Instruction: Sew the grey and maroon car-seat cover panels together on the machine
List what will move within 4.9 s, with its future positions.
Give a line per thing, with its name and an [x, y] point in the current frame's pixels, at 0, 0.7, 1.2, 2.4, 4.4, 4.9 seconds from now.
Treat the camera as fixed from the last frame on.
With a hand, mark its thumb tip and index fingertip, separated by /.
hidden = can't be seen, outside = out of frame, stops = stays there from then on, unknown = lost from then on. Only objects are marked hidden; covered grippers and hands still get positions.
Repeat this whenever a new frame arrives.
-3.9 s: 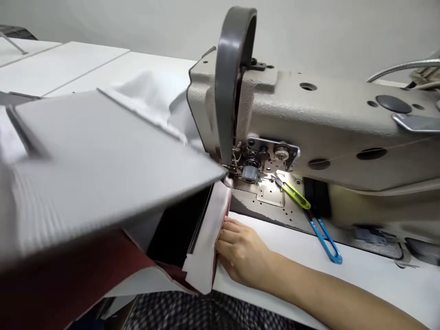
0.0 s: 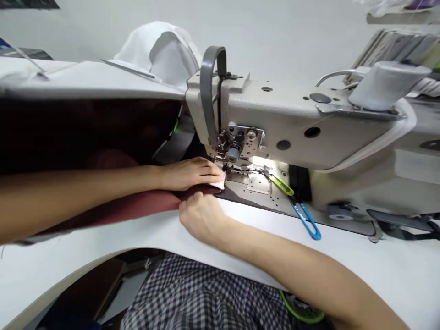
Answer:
grey and maroon car-seat cover: [103, 128] [128, 139] [120, 146] [126, 144] hidden outside
left hand: [209, 184]/[223, 183] [202, 180]/[217, 186] [202, 179]/[218, 185] [208, 176]/[218, 182] unknown
right hand: [190, 209]/[190, 208] [231, 187]/[218, 183] [224, 192]/[217, 191] [230, 189]/[219, 189] [232, 191]/[222, 197] [165, 192]/[150, 176]

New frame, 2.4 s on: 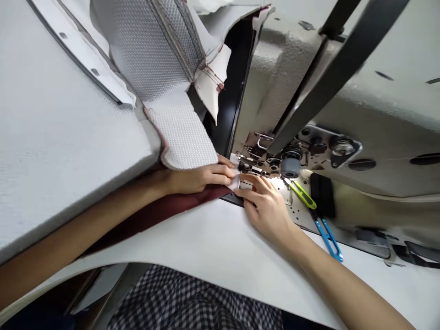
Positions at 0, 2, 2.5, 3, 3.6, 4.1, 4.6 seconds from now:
grey and maroon car-seat cover: [113, 119] hidden hidden outside outside [14, 212] [48, 212]
right hand: [248, 195]/[233, 192] [252, 198]/[239, 203] [171, 197]/[151, 173] [169, 159]/[167, 149] outside/[117, 301] [181, 233]/[172, 231] unknown

